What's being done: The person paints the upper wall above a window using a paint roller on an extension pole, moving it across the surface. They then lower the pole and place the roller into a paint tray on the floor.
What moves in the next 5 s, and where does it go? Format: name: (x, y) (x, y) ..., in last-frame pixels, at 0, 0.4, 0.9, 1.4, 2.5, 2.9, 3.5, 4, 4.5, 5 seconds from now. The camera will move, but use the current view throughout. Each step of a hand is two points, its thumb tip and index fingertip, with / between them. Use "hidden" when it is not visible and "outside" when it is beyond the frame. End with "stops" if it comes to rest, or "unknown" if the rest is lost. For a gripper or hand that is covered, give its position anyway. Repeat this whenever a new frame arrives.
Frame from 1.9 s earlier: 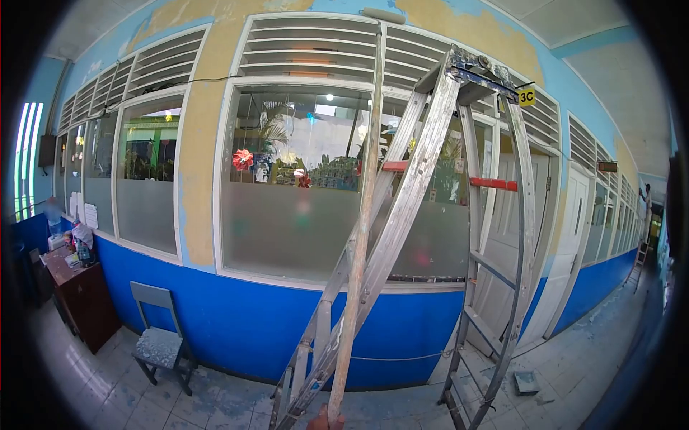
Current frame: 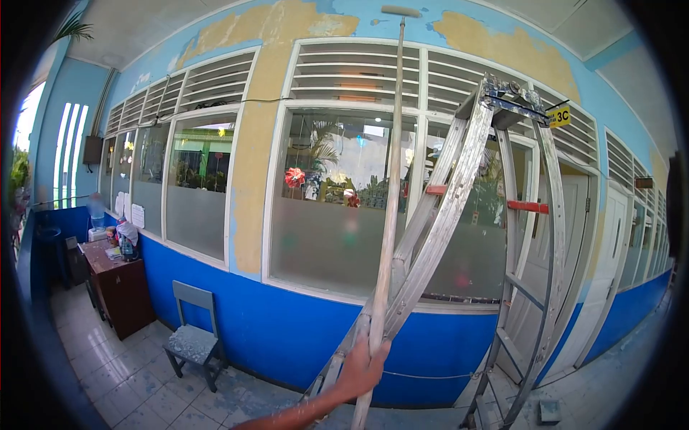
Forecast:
paint roller on long wooden extension pole: (394, 183) (369, 169) (332, 129) (280, 115) (231, 112) (233, 130) (286, 145) (335, 203) (356, 153) (381, 131)
left hand: (387, 344)/(375, 327) (366, 321)/(358, 314) (332, 250)/(328, 254) (280, 215)/(279, 223) (236, 208)/(237, 217) (233, 239)/(234, 243) (264, 271)/(261, 269) (289, 384)/(287, 371) (329, 297)/(321, 289) (375, 249)/(366, 251)
right hand: (356, 425)/outside (344, 404)/(335, 408) (314, 333)/(306, 349) (265, 293)/(256, 308) (218, 284)/(214, 301) (223, 315)/(217, 330) (257, 354)/(256, 360) (272, 385)/(262, 392) (304, 377)/(299, 386) (346, 331)/(330, 347)

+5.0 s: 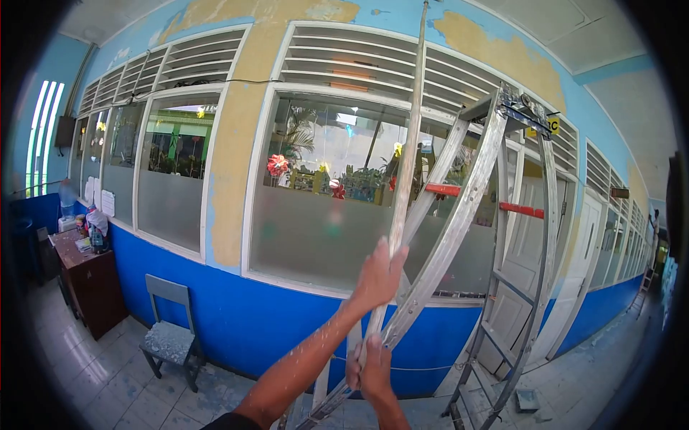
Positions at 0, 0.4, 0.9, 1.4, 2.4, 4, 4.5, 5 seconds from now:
paint roller on long wooden extension pole: (415, 129) (420, 134) (416, 125) (393, 121) (441, 128) (426, 198) (414, 191) hidden
left hand: (403, 251)/(387, 252) (418, 263)/(403, 273) (418, 244)/(405, 256) (389, 235)/(379, 246) (435, 247)/(417, 245) (397, 406)/(383, 395) (406, 356)/(391, 350) unknown
right hand: (375, 337)/(357, 354) (391, 356)/(376, 374) (387, 340)/(379, 354) (370, 318)/(362, 340) (414, 332)/(397, 348) (370, 400)/(357, 410) (364, 422)/outside unknown

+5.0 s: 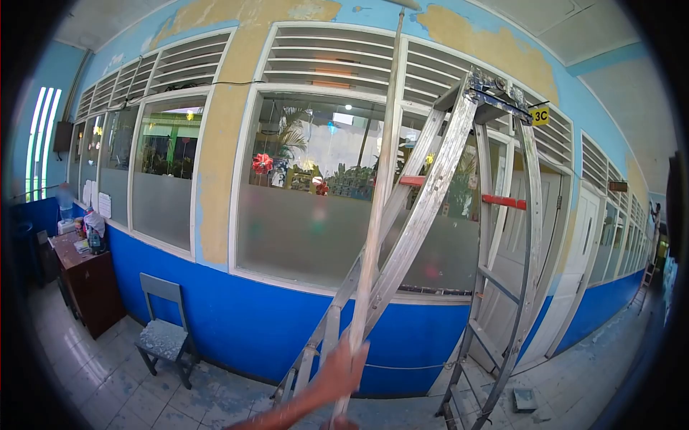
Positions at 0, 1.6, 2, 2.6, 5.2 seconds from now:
paint roller on long wooden extension pole: hidden (365, 118) (345, 130) (297, 103) hidden

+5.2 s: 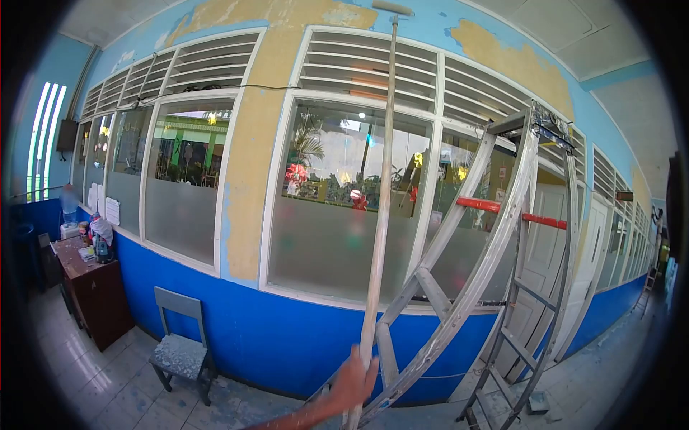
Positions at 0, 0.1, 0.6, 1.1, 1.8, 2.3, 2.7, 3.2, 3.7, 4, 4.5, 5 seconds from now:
paint roller on long wooden extension pole: hidden (387, 169) (404, 187) (421, 205) (458, 161) (492, 173) (508, 172) (528, 158) (468, 130) (417, 112) (376, 98) (357, 103)

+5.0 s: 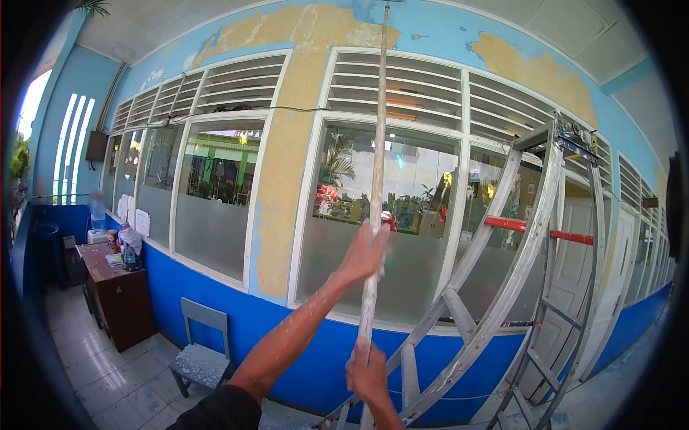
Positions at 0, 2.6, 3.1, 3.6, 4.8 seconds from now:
paint roller on long wooden extension pole: (381, 127) hidden (656, 261) (653, 281) hidden

